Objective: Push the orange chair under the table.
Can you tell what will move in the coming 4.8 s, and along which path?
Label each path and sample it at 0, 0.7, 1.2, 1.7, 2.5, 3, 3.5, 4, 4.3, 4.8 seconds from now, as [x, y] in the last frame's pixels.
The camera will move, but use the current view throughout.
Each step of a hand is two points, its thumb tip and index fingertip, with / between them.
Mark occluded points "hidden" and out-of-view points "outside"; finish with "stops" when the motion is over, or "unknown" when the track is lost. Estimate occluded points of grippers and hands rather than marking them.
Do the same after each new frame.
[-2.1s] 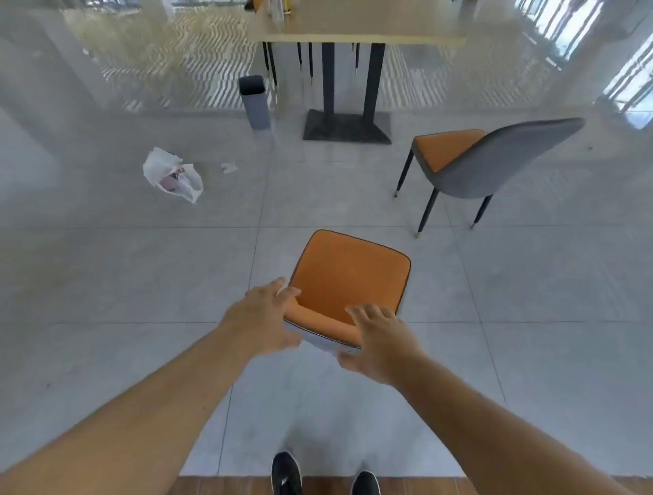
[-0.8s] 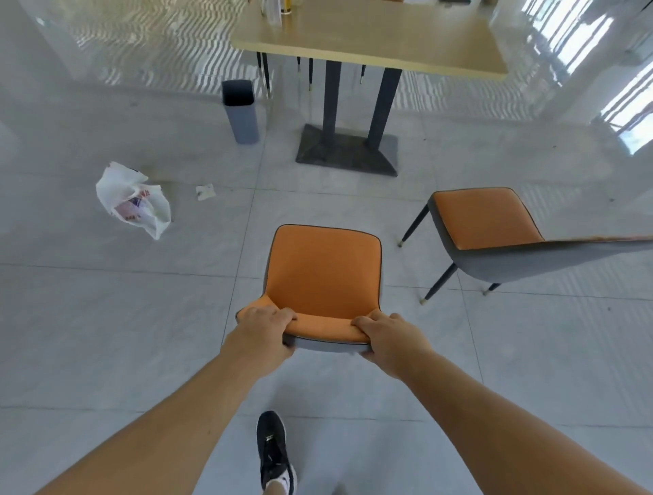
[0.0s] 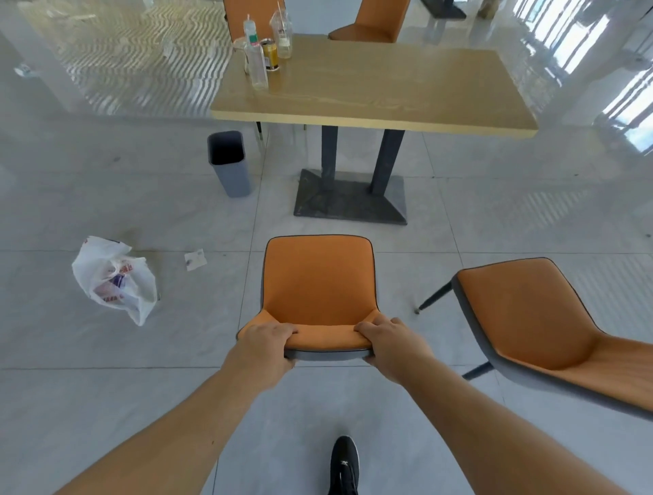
orange chair with grey back: [318, 296] [315, 208] [316, 190] [322, 200] stops
orange chair with ribbed backrest: [546, 332] [546, 332] [546, 332] [546, 332] [546, 332] [533, 339] [522, 334] [483, 287] [459, 259] [426, 215]
left hand: [298, 351]/[299, 322] [291, 211]/[291, 200] [295, 182]/[293, 170] [437, 204]/[430, 176] outside outside outside [627, 332]/[604, 310] [566, 277]/[551, 263] [492, 202]/[484, 193]
right hand: [360, 350]/[356, 330] [341, 217]/[338, 207] [341, 186]/[342, 178] [476, 225]/[495, 205] outside outside outside outside [609, 270]/[591, 259] [534, 197]/[523, 192]

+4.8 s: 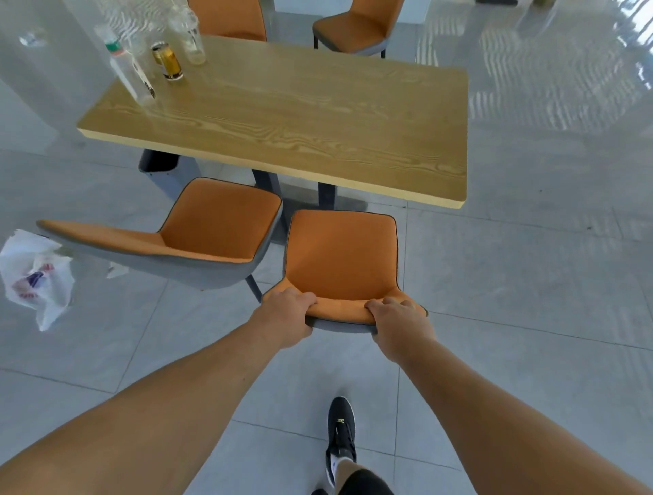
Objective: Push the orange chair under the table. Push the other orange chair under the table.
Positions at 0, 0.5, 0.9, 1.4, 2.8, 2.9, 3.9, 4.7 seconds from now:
orange chair with ribbed backrest: [341, 270] [346, 265] [349, 267] [325, 269] hidden hidden hidden hidden
left hand: [310, 323]/[314, 302] [243, 284]/[252, 270] [147, 262]/[156, 253] [151, 260]/[156, 255] unknown
right hand: [373, 324]/[368, 309] [323, 310]/[331, 292] [281, 292]/[281, 285] [232, 285]/[234, 283] unknown

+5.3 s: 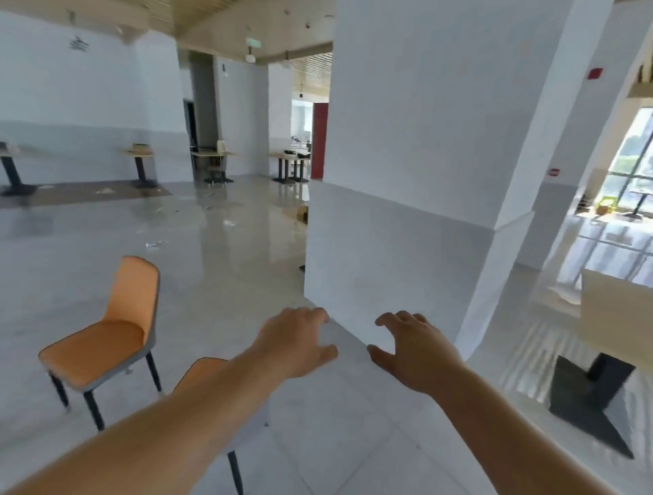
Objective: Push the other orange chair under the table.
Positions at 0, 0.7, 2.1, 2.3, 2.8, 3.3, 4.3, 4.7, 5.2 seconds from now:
orange chair with grey back: [214, 393] [214, 393] [228, 389] [224, 394] [186, 420] [122, 453] outside outside outside
left hand: [338, 346]/[324, 315] [324, 271]/[310, 265] [278, 353]/[271, 357] [276, 350]/[271, 354] [243, 355]/[238, 361] [184, 377]/[175, 385] [34, 462]/[15, 477] [42, 457]/[15, 480] [97, 289]/[63, 296]
right hand: [366, 346]/[377, 321] [359, 257]/[357, 250] [280, 335]/[276, 336] [275, 333]/[270, 334] [235, 338]/[232, 342] [178, 357]/[172, 363] [34, 427]/[22, 436] [46, 421]/[18, 428] [98, 285]/[81, 281]

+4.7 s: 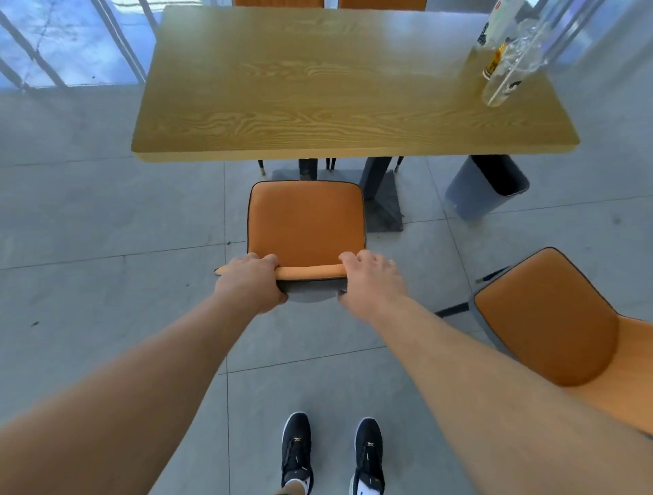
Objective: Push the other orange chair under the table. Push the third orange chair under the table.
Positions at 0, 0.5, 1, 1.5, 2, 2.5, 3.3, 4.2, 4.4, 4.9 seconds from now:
orange chair with grey back: [306, 237] [304, 222] [304, 222] [304, 222] [304, 222] [304, 222] [304, 222] [304, 222] [399, 216] [368, 221]
orange chair with grey back: [566, 332] [566, 332] [566, 332] [566, 332] [566, 332] [585, 338] [505, 249] [507, 215] [508, 213] [502, 213]
left hand: [287, 295]/[275, 274] outside/[640, 287] outside outside outside outside [602, 305]/[601, 289] [517, 261]/[508, 239] [416, 268]/[407, 250] [371, 268]/[367, 263]
right hand: [338, 291]/[343, 262] outside outside outside outside outside outside/[646, 289] [564, 261]/[549, 245] [559, 252]/[537, 250] [518, 255]/[502, 249]

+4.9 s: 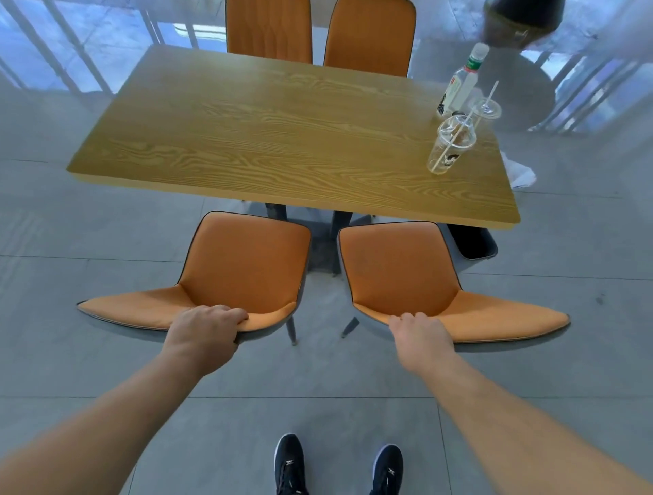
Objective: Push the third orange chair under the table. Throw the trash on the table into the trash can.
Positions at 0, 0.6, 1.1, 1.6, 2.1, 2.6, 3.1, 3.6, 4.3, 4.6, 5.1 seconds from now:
orange chair with grey back: [230, 281] [240, 282] [238, 284] [265, 297] stops
orange chair with grey back: [418, 286] [407, 294] [385, 294] [457, 261] stops
left hand: [242, 327]/[243, 320] [250, 332]/[257, 337] [268, 340]/[268, 332] [445, 196]/[417, 139] unknown
right hand: [410, 336]/[398, 326] [397, 342]/[386, 348] [352, 347]/[351, 344] [507, 200]/[527, 167] unknown

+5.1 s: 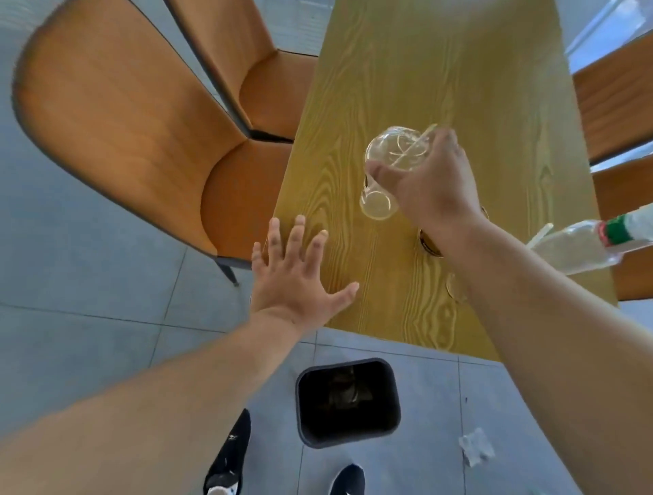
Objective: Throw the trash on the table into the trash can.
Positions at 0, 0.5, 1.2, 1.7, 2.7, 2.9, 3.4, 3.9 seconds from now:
clear dome-lid cup with straw: [393, 168] [408, 367] hidden hidden hidden hidden hidden hidden
clear flat-lid cup with straw: [480, 278] [480, 278] [480, 278] [490, 263] [385, 396] [412, 427] [412, 427] hidden
gold drink can: [431, 243] [431, 243] [431, 243] [431, 243] [431, 243] [431, 243] [432, 247] [387, 411]
left hand: [354, 279]/[321, 230] [351, 279]/[320, 234] [369, 276]/[342, 243] [375, 288]/[361, 249] stops
right hand: [368, 159]/[418, 135] [384, 415]/[430, 331] [457, 335]/[522, 304] [460, 277]/[518, 251] [380, 451]/[380, 410] [427, 330]/[462, 291] [421, 261]/[458, 204] [371, 436]/[406, 372]

